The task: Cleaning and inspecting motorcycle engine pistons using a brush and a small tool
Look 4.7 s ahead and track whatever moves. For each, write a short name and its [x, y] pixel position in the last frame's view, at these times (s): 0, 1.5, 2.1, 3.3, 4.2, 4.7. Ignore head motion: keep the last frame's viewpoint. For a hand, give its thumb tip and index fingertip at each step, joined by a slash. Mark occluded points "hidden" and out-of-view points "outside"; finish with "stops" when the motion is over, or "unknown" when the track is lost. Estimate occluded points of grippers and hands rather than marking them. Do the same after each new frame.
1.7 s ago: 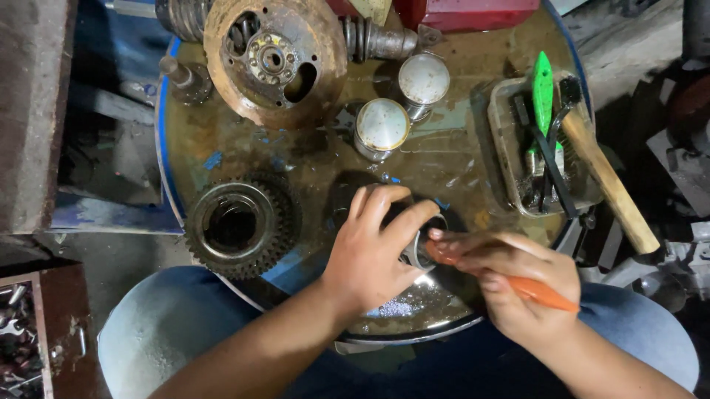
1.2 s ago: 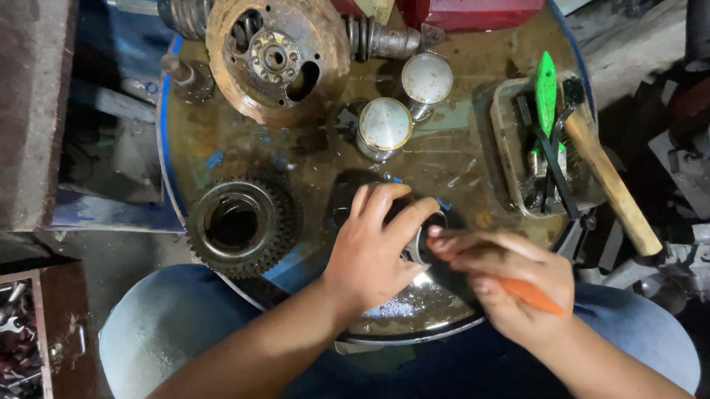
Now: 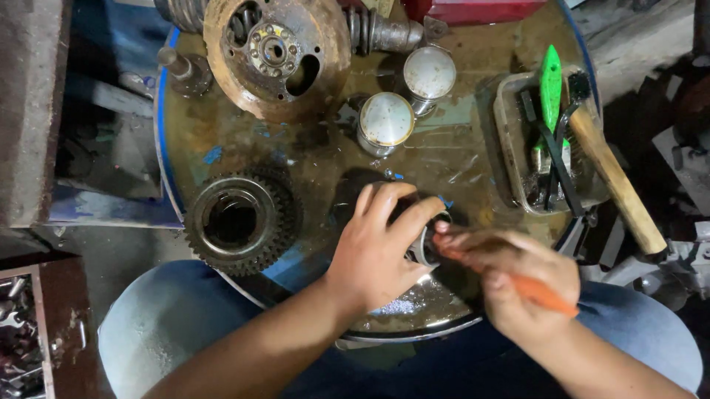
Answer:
silver engine piston: [420, 236] [415, 227] [414, 221] [387, 194] [396, 191] [400, 192]
orange-handled paintbrush: [494, 272] [577, 218] [582, 212] [565, 207] [558, 206] [558, 206]
left hand: [434, 253]/[439, 204] [432, 240]/[431, 197] [425, 235]/[439, 193] [385, 201]/[407, 173] [416, 184]/[433, 184] [423, 184]/[442, 185]
right hand: [493, 275]/[458, 257] [672, 212]/[620, 207] [598, 227]/[568, 206] [587, 213]/[552, 197] [576, 217]/[548, 200] [579, 219]/[548, 200]

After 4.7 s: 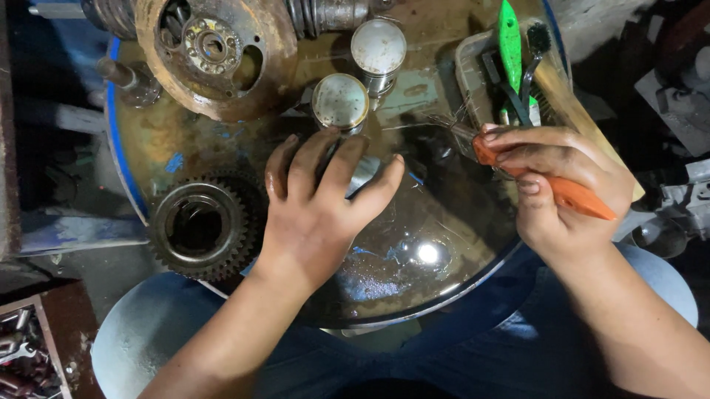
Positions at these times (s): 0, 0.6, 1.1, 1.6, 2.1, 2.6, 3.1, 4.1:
silver engine piston: [357, 175] [370, 187] [365, 179] [368, 188] [369, 198] [372, 194] [375, 196] [387, 207]
orange-handled paintbrush: [521, 167] [522, 168] [525, 163] [562, 128] [514, 125] [495, 138] stops
left hand: [380, 164]/[398, 162] [405, 176]/[421, 180] [348, 180]/[409, 171] [376, 195]/[385, 149] [392, 202]/[378, 155] [390, 203]/[378, 151] [391, 209]/[382, 153] [414, 226]/[397, 161]
right hand: [531, 179]/[506, 163] [530, 179]/[505, 165] [526, 152]/[503, 158] [578, 122]/[548, 119] [503, 134]/[505, 119] [574, 89]/[564, 93] [529, 133]/[537, 124] [512, 114]/[541, 110]

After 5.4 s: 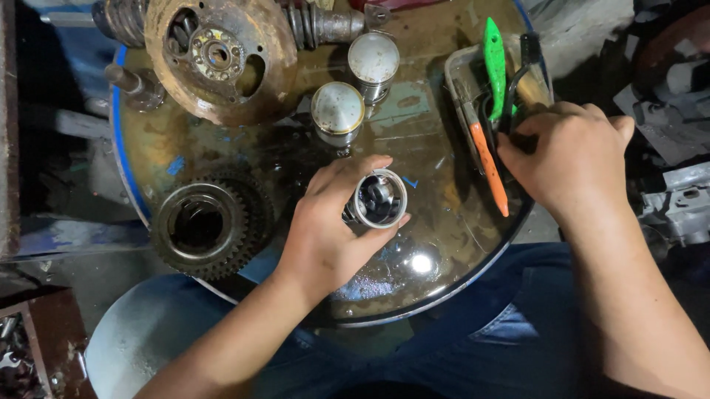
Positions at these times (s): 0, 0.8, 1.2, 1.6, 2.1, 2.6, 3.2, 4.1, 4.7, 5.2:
silver engine piston: [376, 199] [378, 201] [368, 191] [367, 197] [350, 178] [349, 180] [358, 189] [345, 179] stops
small black cleaning brush: [509, 100] [574, 69] [569, 90] [523, 103] [550, 102] [443, 199] [444, 185] [481, 170] [459, 176] [458, 197]
left hand: [405, 218]/[387, 167] [408, 222]/[392, 169] [401, 213]/[380, 164] [379, 188]/[377, 168] [336, 163]/[360, 153] [327, 149]/[355, 153] [343, 160]/[365, 159] [323, 152]/[360, 157] [324, 153]/[357, 161] [319, 151]/[350, 142]
right hand: [499, 139]/[516, 136] [608, 84]/[603, 89] [605, 70]/[574, 86] [519, 109]/[510, 92] [616, 105]/[614, 111] [494, 202]/[471, 194] [517, 172]/[491, 174] [532, 136]/[511, 156] [506, 154]/[504, 166] [538, 195]/[514, 198]

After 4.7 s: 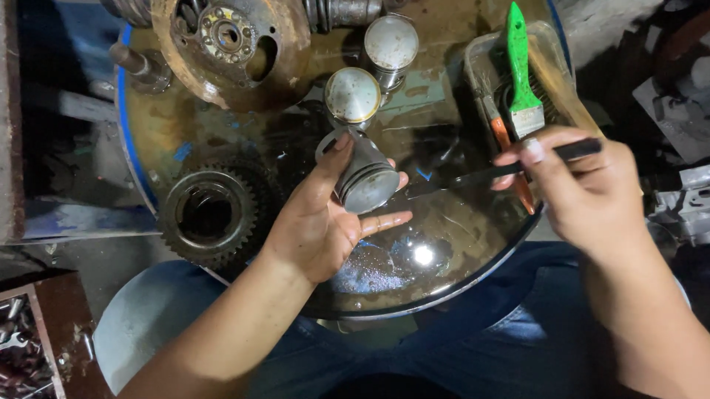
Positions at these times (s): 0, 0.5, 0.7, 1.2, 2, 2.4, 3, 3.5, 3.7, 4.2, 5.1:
silver engine piston: [359, 173] [356, 171] [371, 182] [376, 184] [382, 191] [383, 191] [385, 192] [387, 193] [388, 192] [389, 192] [385, 187]
small black cleaning brush: [494, 174] [517, 204] [489, 196] [485, 204] [491, 187] [472, 202] [474, 198] [485, 178] [498, 167] [470, 191] [429, 203]
left hand: [339, 144]/[372, 153] [333, 141]/[363, 133] [355, 152]/[380, 143] [362, 153]/[383, 148] [374, 162]/[395, 164] [375, 162]/[393, 174] [379, 163]/[396, 175] [383, 170]/[400, 165] [387, 166]/[404, 172] [392, 164]/[405, 168] [355, 151]/[403, 170]
right hand: [528, 149]/[525, 162] [567, 194]/[538, 196] [541, 198]/[510, 190] [523, 184]/[499, 195] [541, 162]/[513, 177] [505, 178]/[486, 191] [509, 169]/[495, 185] [517, 145]/[496, 164] [545, 128]/[529, 145] [498, 155]/[482, 172] [430, 267]/[423, 265]

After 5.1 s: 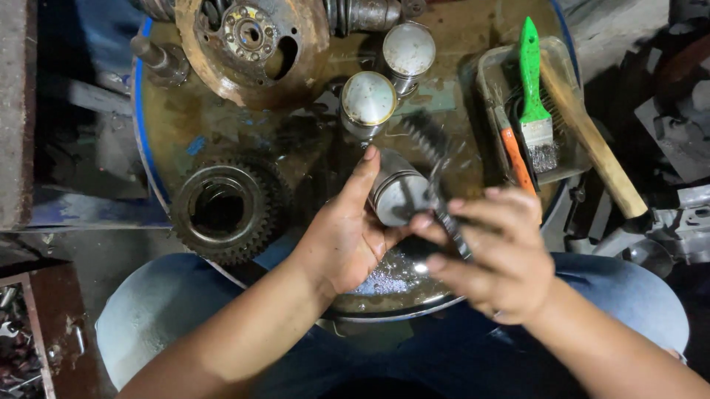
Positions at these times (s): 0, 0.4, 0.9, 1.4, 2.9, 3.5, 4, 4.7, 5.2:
silver engine piston: [396, 191] [404, 207] [409, 207] [410, 206] [413, 202] [419, 212] [420, 215] [420, 210] [425, 213]
small black cleaning brush: [440, 208] [435, 203] [408, 214] [414, 218] [510, 210] [518, 208] [487, 207] [490, 196] [503, 204]
left hand: [369, 154]/[415, 175] [388, 177]/[396, 181] [381, 174]/[417, 210] [381, 168]/[441, 217] [408, 223]/[414, 166] [396, 235]/[418, 177] [399, 229]/[418, 182] [411, 227]/[414, 178] [416, 217]/[422, 181]
right hand: [439, 271]/[432, 269] [436, 272]/[416, 239] [409, 276]/[393, 258] [415, 282]/[399, 260] [559, 212]/[515, 205] [577, 203]/[538, 201] [539, 194]/[505, 201] [552, 181]/[513, 141] [562, 191]/[528, 145]

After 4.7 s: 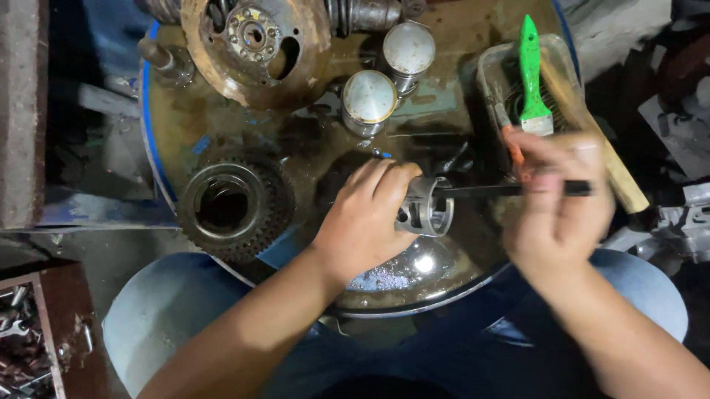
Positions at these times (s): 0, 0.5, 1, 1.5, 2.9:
small black cleaning brush: [490, 191] [503, 198] [492, 197] [477, 188] [476, 197]
left hand: [414, 223]/[416, 175] [418, 213]/[423, 177] [414, 206]/[413, 172] [414, 201]/[410, 169] [406, 221]/[412, 181]
right hand: [551, 174]/[513, 136] [560, 183]/[527, 139] [554, 187]/[512, 142] [545, 165]/[497, 127] [532, 179]/[495, 141]

